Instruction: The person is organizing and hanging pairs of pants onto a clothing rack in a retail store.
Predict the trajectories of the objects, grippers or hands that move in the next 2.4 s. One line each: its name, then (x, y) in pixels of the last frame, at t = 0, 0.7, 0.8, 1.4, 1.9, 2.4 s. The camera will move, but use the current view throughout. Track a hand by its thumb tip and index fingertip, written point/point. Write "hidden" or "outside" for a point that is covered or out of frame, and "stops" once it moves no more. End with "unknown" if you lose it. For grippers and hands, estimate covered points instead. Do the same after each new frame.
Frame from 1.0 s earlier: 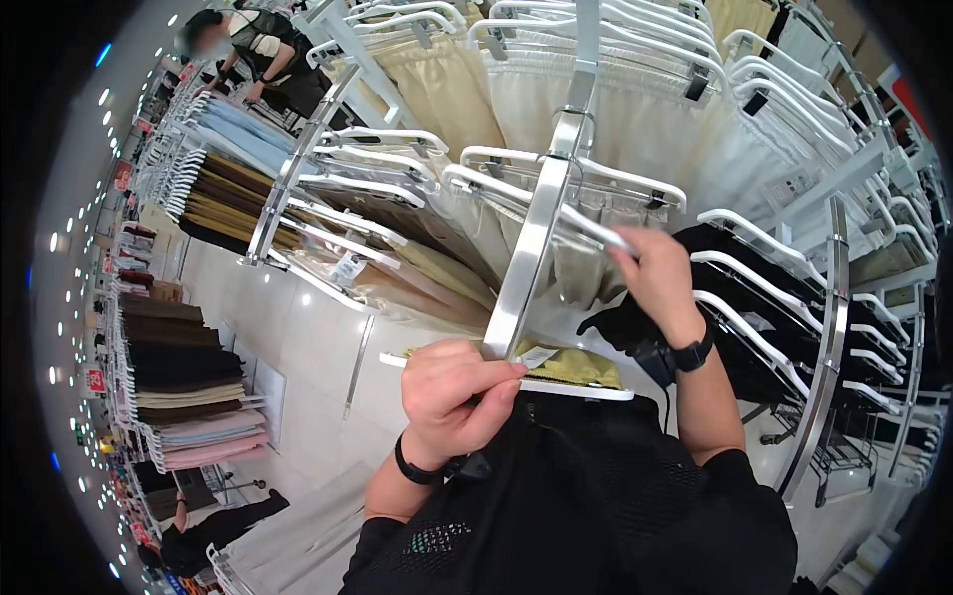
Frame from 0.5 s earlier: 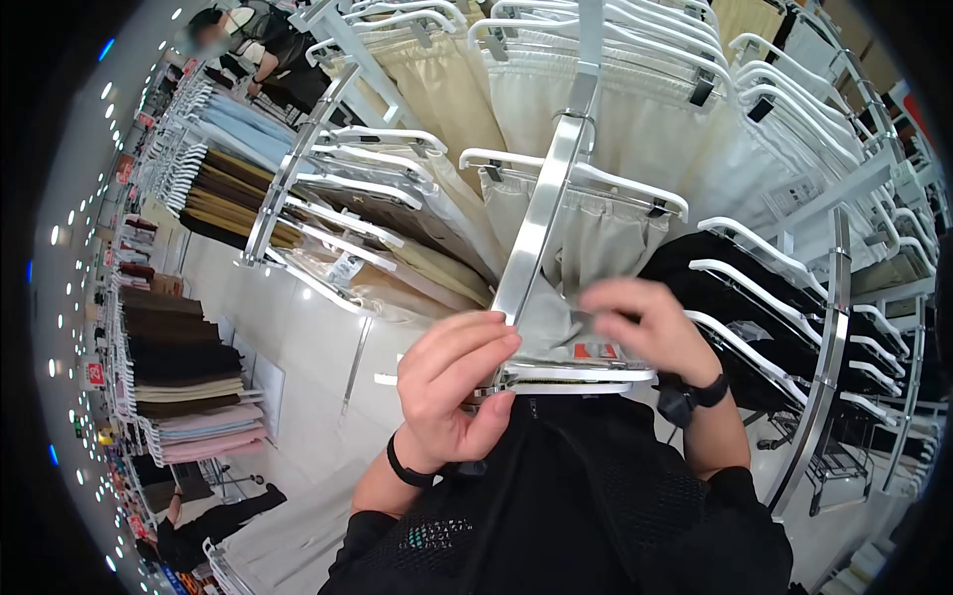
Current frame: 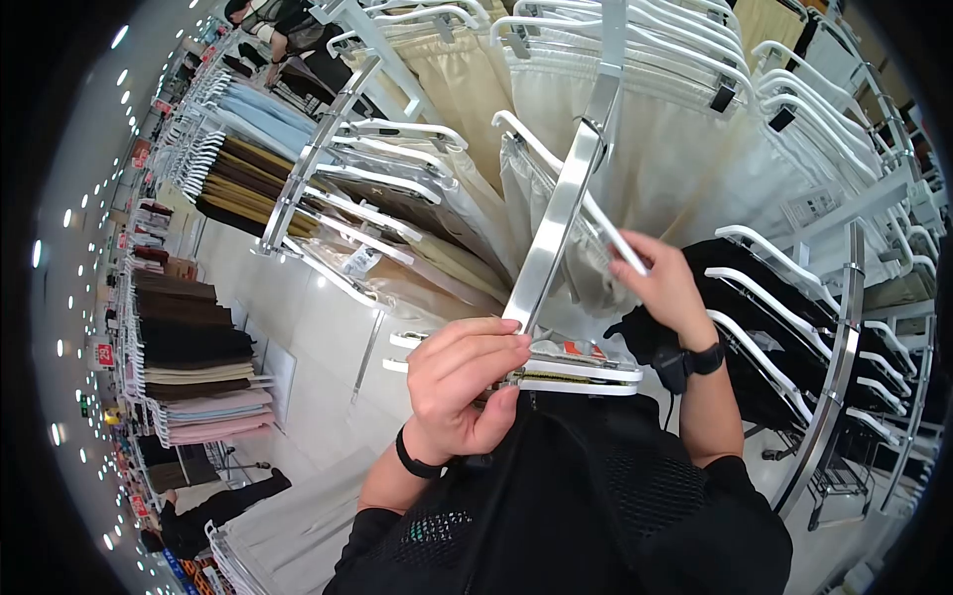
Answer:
light grey pants on white hanger: (558, 348) (560, 379) (561, 383) (583, 375) (587, 360) (587, 367)
light grey pants on white hanger: (570, 241) (574, 357) (576, 364) (580, 337) (599, 265) (603, 241)
yellow-green pants on white hanger: (563, 384) (567, 396) (568, 398) (582, 398) stops
left hand: (520, 383)/(523, 348) (517, 380)/(526, 347) (514, 378)/(525, 355) (505, 364)/(507, 326) (513, 383)/(520, 358) (508, 382)/(518, 360)
right hand: (622, 260)/(623, 231) (611, 396)/(594, 363) (610, 399)/(593, 367) (631, 328)/(625, 316) (655, 243)/(658, 235) (665, 205)/(669, 199)

